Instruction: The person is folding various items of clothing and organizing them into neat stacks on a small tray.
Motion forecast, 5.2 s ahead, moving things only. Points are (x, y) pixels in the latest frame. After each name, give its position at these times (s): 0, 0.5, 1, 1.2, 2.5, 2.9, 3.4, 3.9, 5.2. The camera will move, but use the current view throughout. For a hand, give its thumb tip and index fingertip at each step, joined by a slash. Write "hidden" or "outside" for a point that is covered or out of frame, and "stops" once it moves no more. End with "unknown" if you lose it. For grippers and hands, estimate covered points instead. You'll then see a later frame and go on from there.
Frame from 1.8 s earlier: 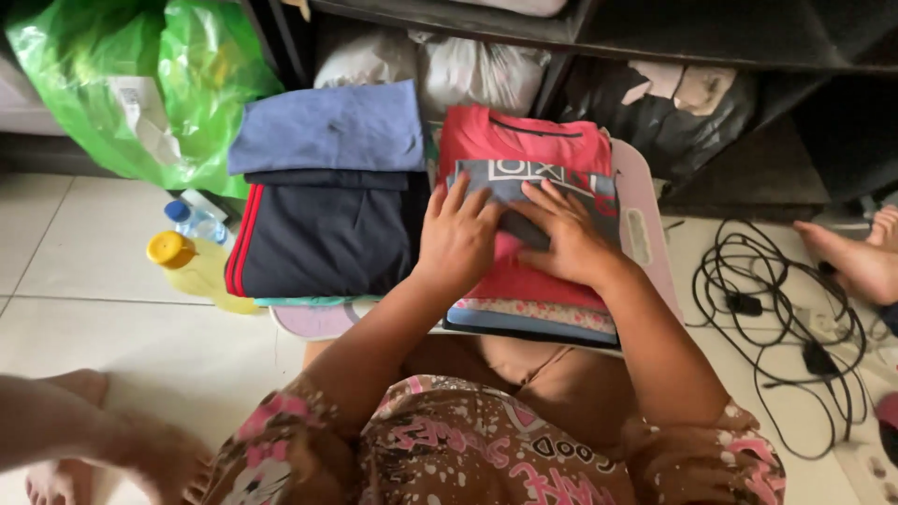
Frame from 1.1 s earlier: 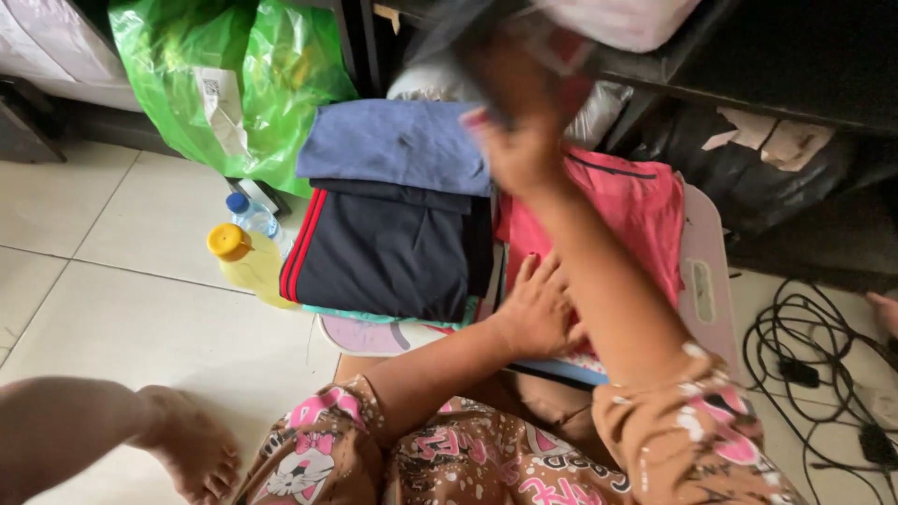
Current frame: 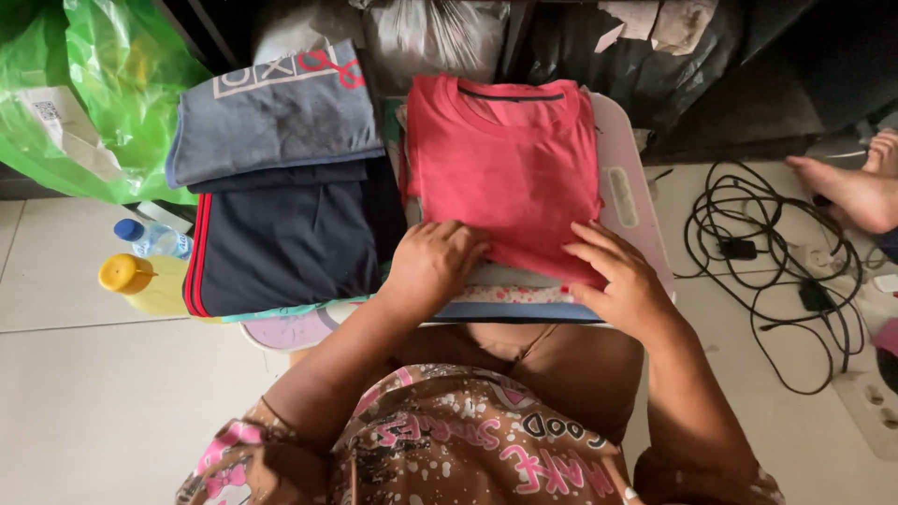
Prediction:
coral red T-shirt: (502, 175) (517, 235) (522, 199) (505, 204) outside (300, 104) (286, 148) stops
light gray HOPE T-shirt: (498, 276) (498, 276) (498, 276) (498, 276) (498, 276) (498, 276) (522, 194) (548, 190) (524, 214)
left hand: (490, 251)/(475, 243) (446, 296)/(451, 280) (465, 160)/(432, 104) (502, 182)/(498, 137) (518, 280)/(512, 222) (518, 281)/(507, 221) (490, 283)/(499, 234) (473, 253)/(479, 229) (459, 213)/(434, 179)
right hand: (569, 288)/(566, 250) (666, 281)/(675, 282) (580, 150)/(607, 122) (502, 176)/(518, 137) outside (370, 157)/(353, 108) (581, 281)/(589, 228) (637, 247)/(636, 238) (575, 239)/(610, 187)

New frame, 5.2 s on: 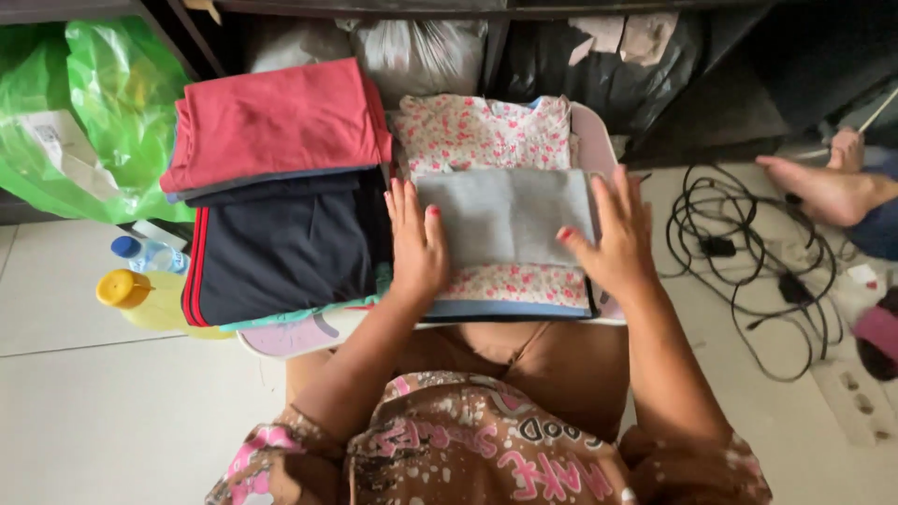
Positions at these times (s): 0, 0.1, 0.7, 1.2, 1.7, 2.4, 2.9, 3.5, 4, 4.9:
light gray HOPE T-shirt: (502, 217) (500, 221) (618, 20) (245, 96) (271, 107) (271, 107) (271, 107) (271, 107) (271, 107) hidden
pink floral top: (488, 144) (488, 144) (488, 144) (488, 144) (488, 144) (507, 211) (505, 217) (490, 194) (483, 166) (239, 97)
left hand: (441, 220)/(416, 188) (467, 247)/(439, 193) (510, 286)/(505, 229) (507, 291)/(493, 247) (483, 308)/(488, 245) (460, 315)/(451, 306) (468, 268)/(446, 263) (492, 222)/(466, 179) (506, 305)/(508, 264) (498, 300)/(492, 243)
right hand: (554, 241)/(584, 189) (511, 280)/(518, 201) (654, 61)/(649, 15) (314, 167)/(293, 102) (573, 279)/(573, 229) (613, 305)/(606, 297) (615, 191)/(609, 181) (515, 211)/(521, 173) (507, 206)/(493, 180) (353, 156)/(335, 107)

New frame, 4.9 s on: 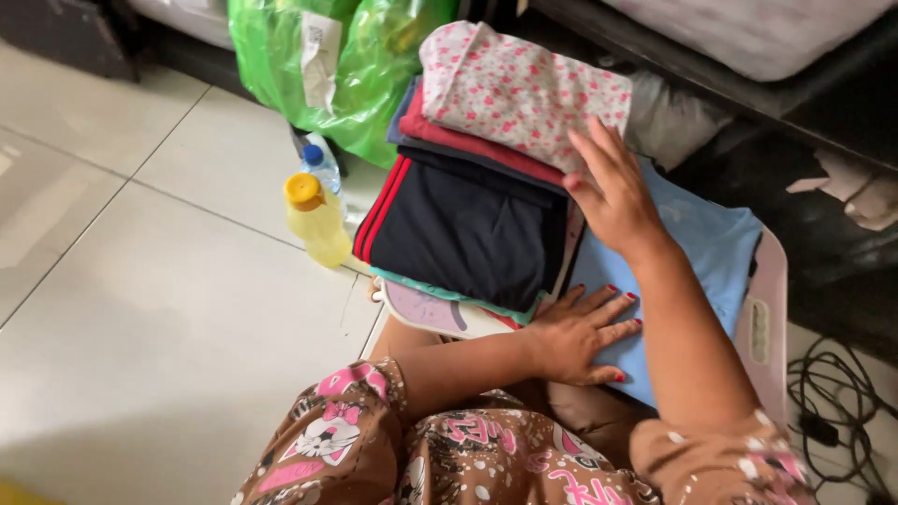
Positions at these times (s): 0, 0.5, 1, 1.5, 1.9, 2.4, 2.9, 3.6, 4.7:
pink floral top: (522, 98) (549, 129) stops
light blue T-shirt: (681, 274) (681, 274) (697, 293) (682, 300) (659, 291) (675, 280) outside (518, 79) (518, 79)
gray and navy Summer Paradise shirt: hidden hidden (722, 411) (722, 411) (722, 411) (722, 411) (722, 411) (722, 411) (785, 363)
left hand: (616, 377)/(633, 321) (597, 394)/(634, 332) (590, 351)/(613, 337) (636, 249)/(617, 197) (652, 298)/(657, 259) (650, 326)/(650, 266) (624, 361)/(635, 306) (622, 359)/(632, 300) (623, 355)/(647, 347)
right hand: (564, 186)/(573, 136) (635, 384)/(660, 325) (723, 416)/(731, 397) (751, 275)/(763, 265) (660, 302)/(680, 271) (627, 351)/(650, 285) outside (587, 210)/(609, 157) outside/(860, 456)

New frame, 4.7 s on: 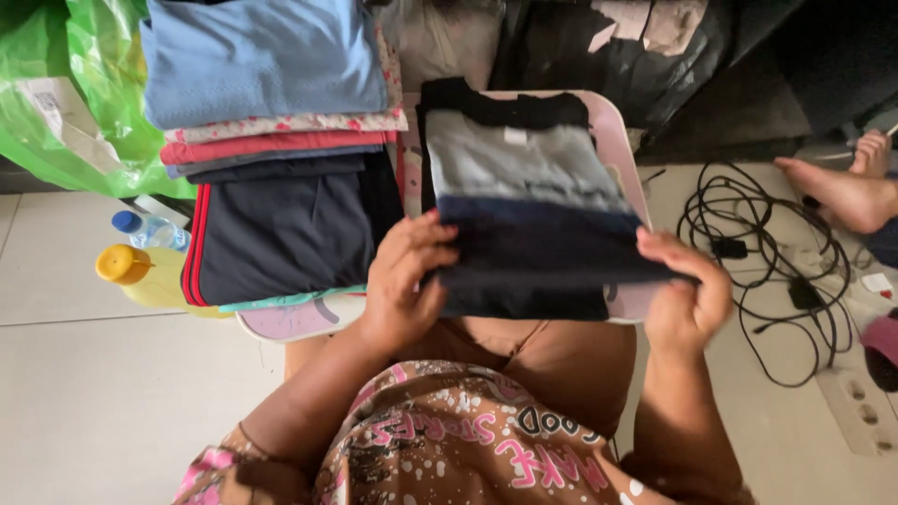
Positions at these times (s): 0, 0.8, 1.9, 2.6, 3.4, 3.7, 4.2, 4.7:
gray and navy Summer Paradise shirt: (533, 210) (505, 210) (497, 154) (189, 46) (239, 37) stops
black top: (512, 109) (512, 109) (512, 109) (512, 109) (512, 109) (512, 109) (512, 109) (515, 229)
left hand: (447, 268)/(457, 252) (455, 224)/(427, 183) (488, 249)/(472, 192) (484, 264)/(472, 206) (476, 265)/(466, 214) (482, 266)/(468, 217) (475, 239)/(459, 196) (437, 318)/(454, 298)
right hand: (678, 272)/(656, 254) (564, 153)/(579, 142) (546, 176)/(551, 155) (251, 124)/(208, 45) (470, 184)/(483, 153) (470, 188)/(479, 154) (542, 196)/(556, 159) (617, 318)/(605, 307)

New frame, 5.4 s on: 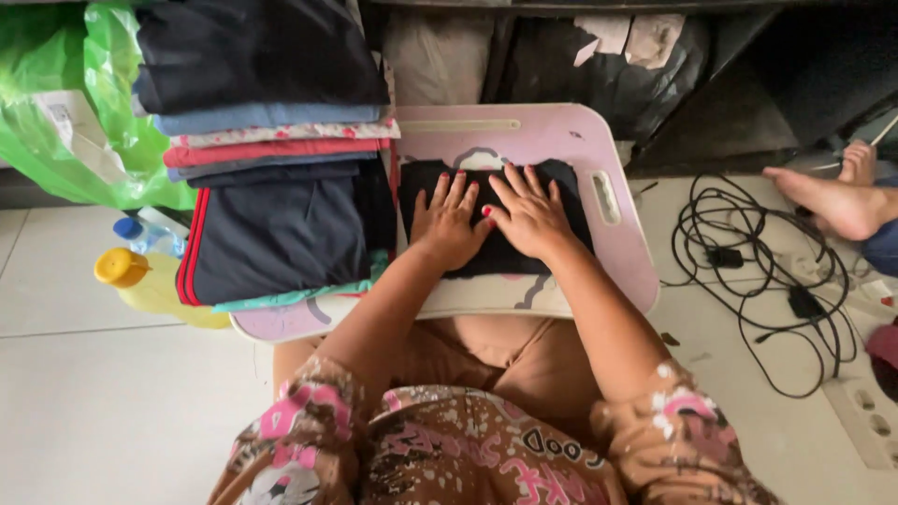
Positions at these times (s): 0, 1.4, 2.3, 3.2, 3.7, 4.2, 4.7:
black top: (491, 217) (484, 221) (484, 221) (516, 222) (517, 149) (482, 222) (482, 222)
left hand: (492, 221)/(473, 187) (481, 233)/(457, 194) (479, 231)/(455, 193) (452, 192)/(447, 178) (432, 219)/(446, 191) (472, 251)/(462, 209) (445, 240)/(440, 188)
right hand: (490, 208)/(493, 181) (505, 203)/(527, 175) (505, 200)/(524, 173) (607, 206)/(618, 204) (628, 230)/(634, 224) (500, 243)/(512, 204) (427, 129)/(423, 108)

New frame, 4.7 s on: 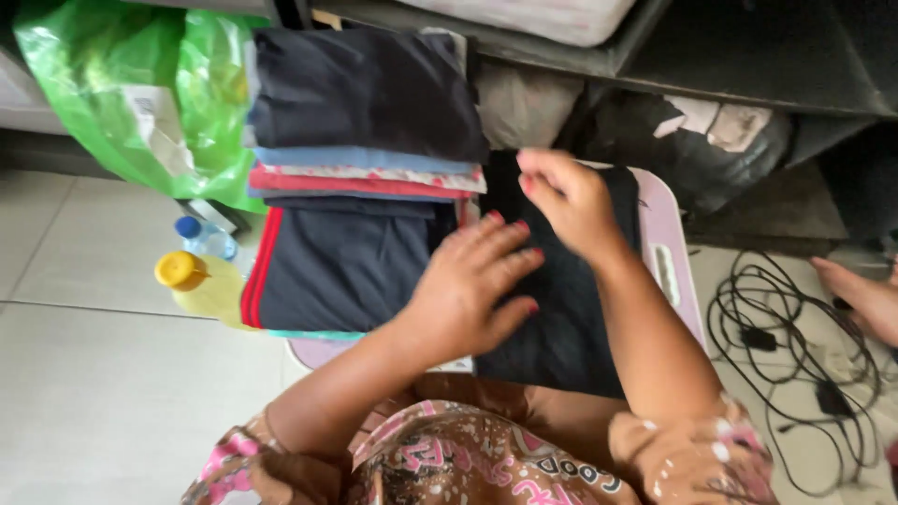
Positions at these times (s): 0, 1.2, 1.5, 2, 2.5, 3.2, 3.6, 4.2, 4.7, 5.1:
gray and navy Summer Paradise shirt: (365, 95) (459, 76) (666, 215) (704, 175) (568, 266) (558, 276) (562, 265) (552, 268) stops
left hand: (533, 301)/(540, 251) (350, 65)/(324, 18) (577, 107)/(582, 48) (584, 155)/(593, 125) (559, 359)/(577, 307) (498, 165)/(486, 158) (500, 140)/(493, 119) (541, 197)/(541, 165) (564, 301)/(555, 255) (344, 61)/(319, 30)
right hand: (521, 181)/(521, 160) (621, 92)/(652, 31) outside (811, 243)/(843, 199) (599, 270)/(605, 242) (636, 198)/(646, 197) (643, 195)/(662, 179) (578, 202)/(592, 178) (559, 246)/(567, 216) (478, 83)/(478, 85)

